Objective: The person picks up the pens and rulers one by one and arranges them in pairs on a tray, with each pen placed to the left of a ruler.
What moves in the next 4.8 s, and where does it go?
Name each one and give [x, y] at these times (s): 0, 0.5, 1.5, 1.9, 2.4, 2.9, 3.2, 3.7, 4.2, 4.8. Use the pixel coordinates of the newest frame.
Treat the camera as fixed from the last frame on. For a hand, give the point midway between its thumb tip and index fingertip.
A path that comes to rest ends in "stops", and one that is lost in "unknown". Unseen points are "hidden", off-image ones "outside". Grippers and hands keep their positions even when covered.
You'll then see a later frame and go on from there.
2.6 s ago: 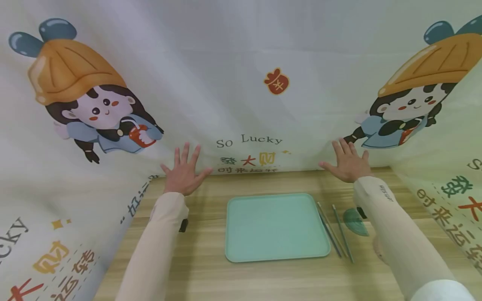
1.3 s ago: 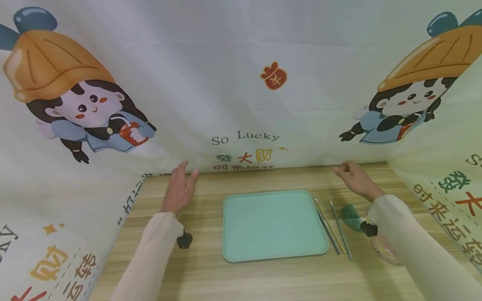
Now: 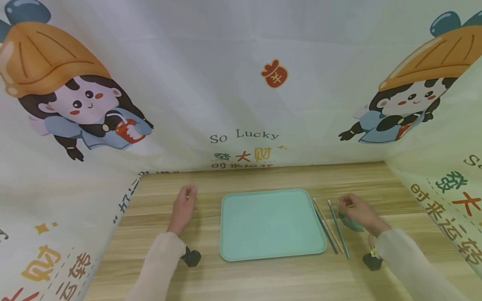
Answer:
left hand: [193, 184] [199, 192] [204, 204] [207, 207] [209, 210] [215, 211] stops
right hand: [325, 199] [324, 219] [320, 236] [322, 238] [324, 239] [323, 241] [323, 241] [322, 242] stops

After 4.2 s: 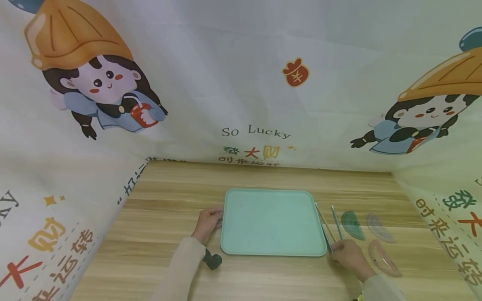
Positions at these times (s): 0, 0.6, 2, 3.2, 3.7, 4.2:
dark blue pencil: [325, 231] [324, 229] [293, 223] [258, 221] [249, 220] [243, 221]
right hand: [321, 245] [319, 243] [288, 237] [255, 234] [246, 233] [238, 232]

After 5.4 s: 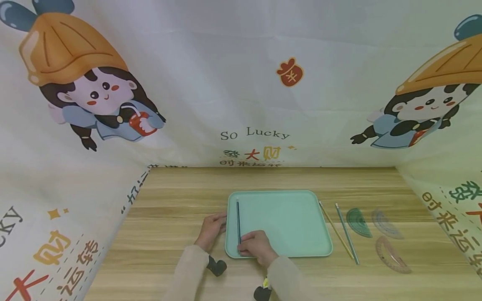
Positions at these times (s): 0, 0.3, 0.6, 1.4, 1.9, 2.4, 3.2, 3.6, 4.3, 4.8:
right hand: [234, 238] [234, 238] [234, 239] [234, 240] [235, 241] [237, 239] [245, 236] [252, 235] [269, 235] [276, 235]

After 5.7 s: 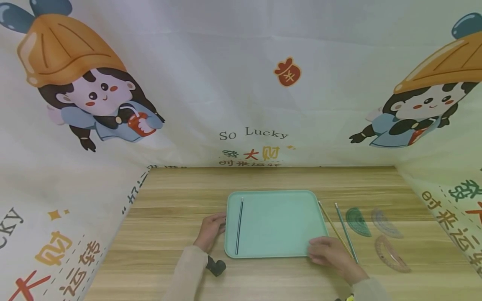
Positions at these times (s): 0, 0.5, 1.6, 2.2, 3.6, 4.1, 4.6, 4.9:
right hand: [299, 240] [310, 243] [334, 243] [344, 242] [363, 240] [368, 241] stops

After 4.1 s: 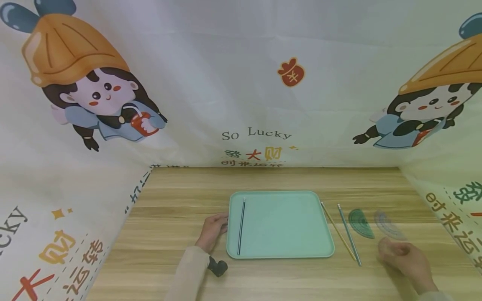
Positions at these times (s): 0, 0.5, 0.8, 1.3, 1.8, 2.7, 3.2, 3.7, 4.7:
pink translucent protractor: [390, 252] [390, 252] [389, 252] [384, 254] [379, 256] [372, 256] [364, 253] [348, 251] [316, 242]
right hand: [371, 242] [371, 244] [371, 246] [369, 249] [365, 248] [357, 239] [351, 240] [338, 238] [306, 235]

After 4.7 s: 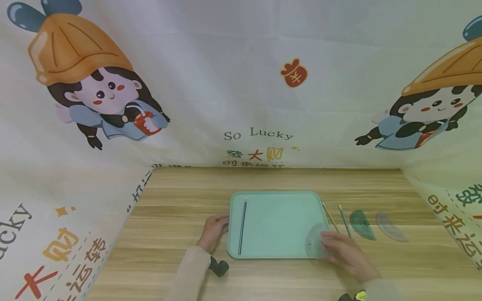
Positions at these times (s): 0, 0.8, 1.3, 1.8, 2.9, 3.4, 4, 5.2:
pink translucent protractor: [317, 242] [298, 235] [290, 232] [280, 230] [258, 227] [255, 227] stops
right hand: [307, 235] [292, 223] [284, 218] [274, 217] [254, 218] [252, 218] [254, 219] [256, 222]

